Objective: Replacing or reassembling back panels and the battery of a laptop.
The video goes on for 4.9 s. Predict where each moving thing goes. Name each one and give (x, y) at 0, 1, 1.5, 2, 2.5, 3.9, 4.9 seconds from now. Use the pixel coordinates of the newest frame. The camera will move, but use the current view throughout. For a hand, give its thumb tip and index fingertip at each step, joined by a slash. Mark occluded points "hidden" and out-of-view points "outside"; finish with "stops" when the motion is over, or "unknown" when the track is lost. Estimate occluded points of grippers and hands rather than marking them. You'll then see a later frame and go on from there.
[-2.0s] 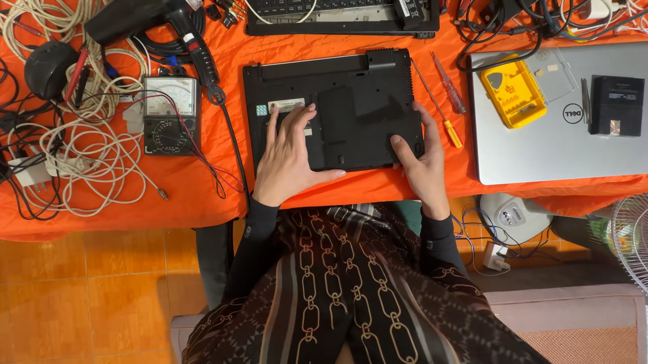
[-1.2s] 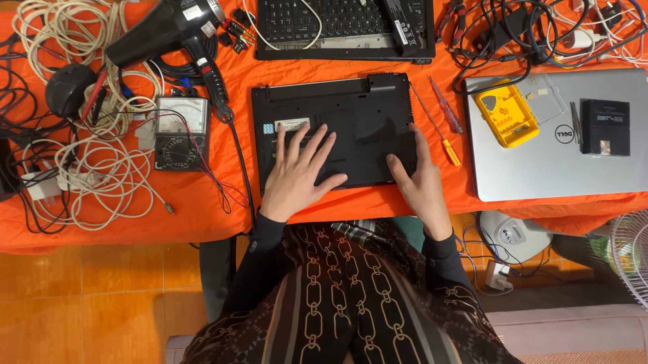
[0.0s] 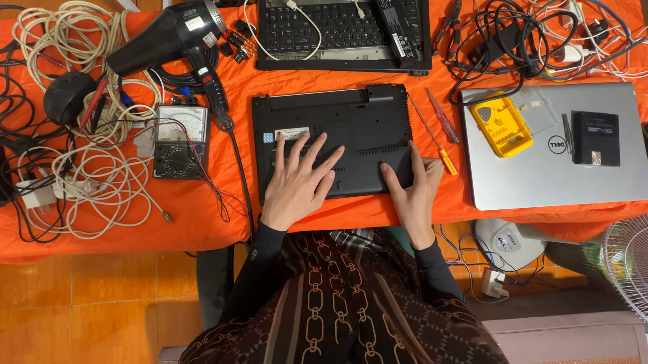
left hand: (332, 175)/(341, 149) (347, 195)/(345, 152) (349, 190)/(346, 147) (355, 185)/(346, 139) (358, 177)/(352, 136) (364, 186)/(352, 138) (365, 193)/(365, 149)
right hand: (382, 169)/(412, 144) (382, 168)/(410, 144) (384, 167)/(411, 143) (384, 167)/(411, 143) (383, 167)/(411, 143) (378, 178)/(411, 139) (379, 182)/(411, 137)

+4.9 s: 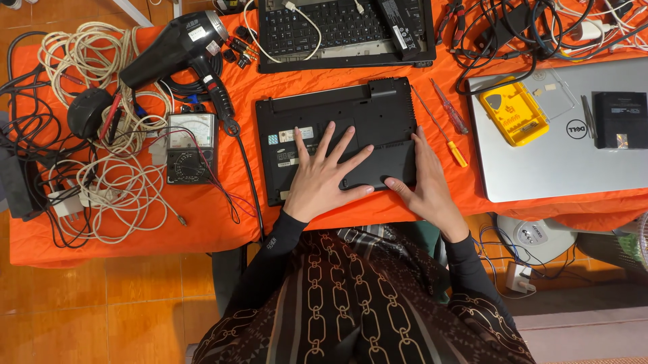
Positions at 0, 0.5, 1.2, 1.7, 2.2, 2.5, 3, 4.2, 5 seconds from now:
black laptop back panel cover: (364, 153) (364, 154) (366, 153) (365, 151) (367, 153) (368, 153) (366, 155) (373, 160) (372, 165)
left hand: (371, 194)/(369, 149) (381, 193)/(374, 147) (381, 189)/(376, 147) (381, 186)/(379, 145) (385, 187)/(379, 145) (388, 188)/(389, 145) (390, 185)/(391, 144) (391, 199)/(391, 149) (395, 202)/(398, 152)
right hand: (385, 182)/(415, 134) (391, 182)/(412, 137) (393, 179)/(412, 137) (391, 181)/(413, 135) (392, 179)/(416, 136) (394, 179)/(416, 138) (399, 176)/(415, 140) (406, 181)/(425, 147) (406, 189)/(420, 154)

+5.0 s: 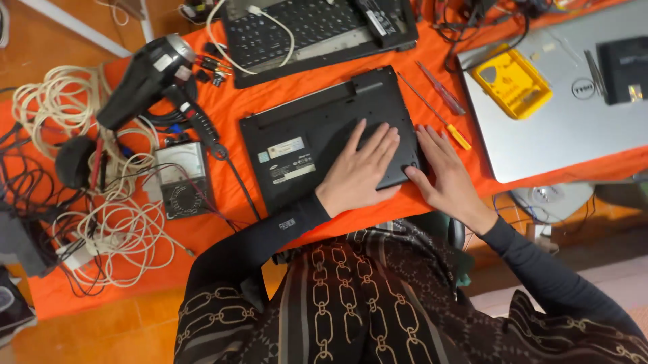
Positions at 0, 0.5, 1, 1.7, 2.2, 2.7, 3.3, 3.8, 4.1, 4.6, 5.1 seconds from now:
left hand: (397, 185)/(393, 132) (395, 190)/(403, 137) (396, 189)/(410, 143) (396, 186)/(410, 151) (395, 183)/(407, 144) (336, 161)/(329, 126) (303, 157)/(306, 125) (325, 164)/(323, 128) (311, 141)/(312, 109) (231, 81)/(231, 67) (232, 86)/(236, 74)
right hand: (406, 171)/(417, 131) (405, 170)/(415, 136) (408, 163)/(414, 136) (414, 157)/(414, 134) (413, 157)/(413, 130) (391, 168)/(386, 141) (386, 164)/(375, 138) (369, 172)/(355, 144) (358, 158)/(347, 134) (315, 97)/(306, 83) (313, 97)/(307, 90)

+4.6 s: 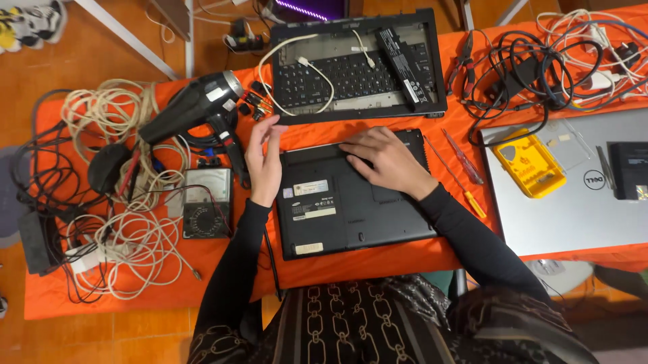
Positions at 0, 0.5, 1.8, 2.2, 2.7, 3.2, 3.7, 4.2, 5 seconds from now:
left hand: (275, 131)/(277, 118) (271, 132)/(277, 121) (286, 154)/(277, 158) (291, 160)/(280, 159) (290, 161)/(283, 159) (292, 162)/(281, 163) (292, 162)/(281, 164) (293, 162)/(285, 162) (297, 159)/(286, 159)
right hand: (350, 159)/(344, 144) (347, 158)/(342, 150) (373, 153)/(371, 145) (374, 150)/(375, 145) (374, 157)/(371, 148) (380, 153)/(374, 140) (381, 152)/(377, 141) (383, 152)/(378, 140) (400, 110)/(420, 83)

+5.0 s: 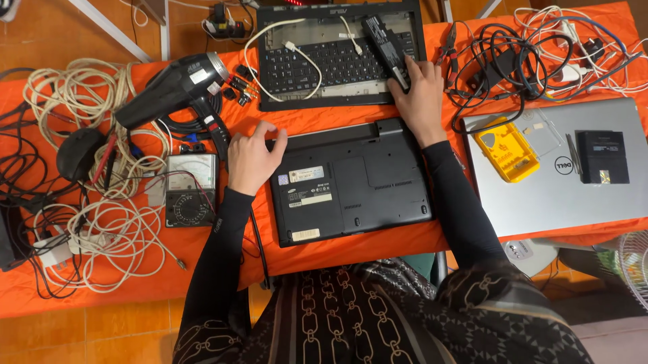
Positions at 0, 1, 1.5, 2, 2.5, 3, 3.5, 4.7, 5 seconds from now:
long black laptop battery: (388, 53) (333, 94) (317, 116) (321, 120) (316, 123) (320, 127) (318, 129) (333, 132) (336, 135)
left hand: (283, 134)/(271, 134) (257, 119)/(263, 97) (274, 124)/(279, 114) (284, 130)/(276, 113) (276, 125)/(274, 120) (277, 130)/(276, 129) (267, 124)/(282, 129) (339, 163)/(334, 133) (330, 163)/(327, 131)
right hand: (388, 84)/(408, 57) (378, 94)/(353, 96) (358, 113)/(351, 97) (353, 121)/(354, 99) (348, 125)/(349, 105) (349, 129)/(351, 111) (356, 113)/(356, 115) (342, 141)/(339, 125) (352, 151)/(347, 120)

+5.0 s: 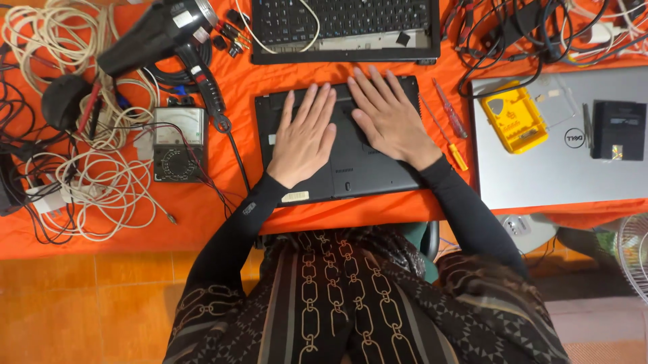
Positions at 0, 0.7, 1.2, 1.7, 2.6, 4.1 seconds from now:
left hand: (330, 126)/(329, 91) (293, 155)/(260, 128) (293, 112)/(278, 85) (300, 126)/(272, 94) (293, 146)/(262, 113) (315, 188)/(257, 122)
right hand: (356, 115)/(352, 78) (387, 124)/(403, 89) (369, 111)/(377, 79) (382, 113)/(407, 78) (382, 141)/(398, 105) (377, 157)/(413, 111)

